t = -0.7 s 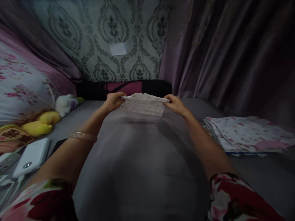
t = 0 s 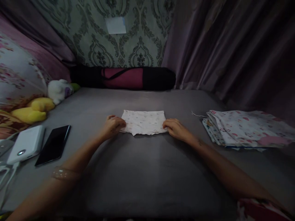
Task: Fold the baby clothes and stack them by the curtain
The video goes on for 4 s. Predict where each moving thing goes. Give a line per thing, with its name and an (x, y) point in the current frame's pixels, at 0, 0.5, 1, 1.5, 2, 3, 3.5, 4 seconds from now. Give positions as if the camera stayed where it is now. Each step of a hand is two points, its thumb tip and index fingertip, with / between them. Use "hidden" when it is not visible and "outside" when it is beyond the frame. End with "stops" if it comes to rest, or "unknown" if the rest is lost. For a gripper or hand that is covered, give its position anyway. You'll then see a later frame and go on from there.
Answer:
left hand: (120, 126)/(126, 125) (143, 121)/(143, 114) (142, 118)/(142, 112) (141, 117)/(141, 113) (141, 119)/(139, 113) (127, 120)/(127, 113) (124, 119)/(124, 113) (120, 117)/(122, 112)
right hand: (168, 127)/(161, 128) (144, 121)/(144, 113) (144, 120)/(143, 113) (143, 120)/(143, 113) (146, 119)/(146, 112) (156, 117)/(157, 112) (146, 120)/(148, 113) (136, 122)/(139, 114)

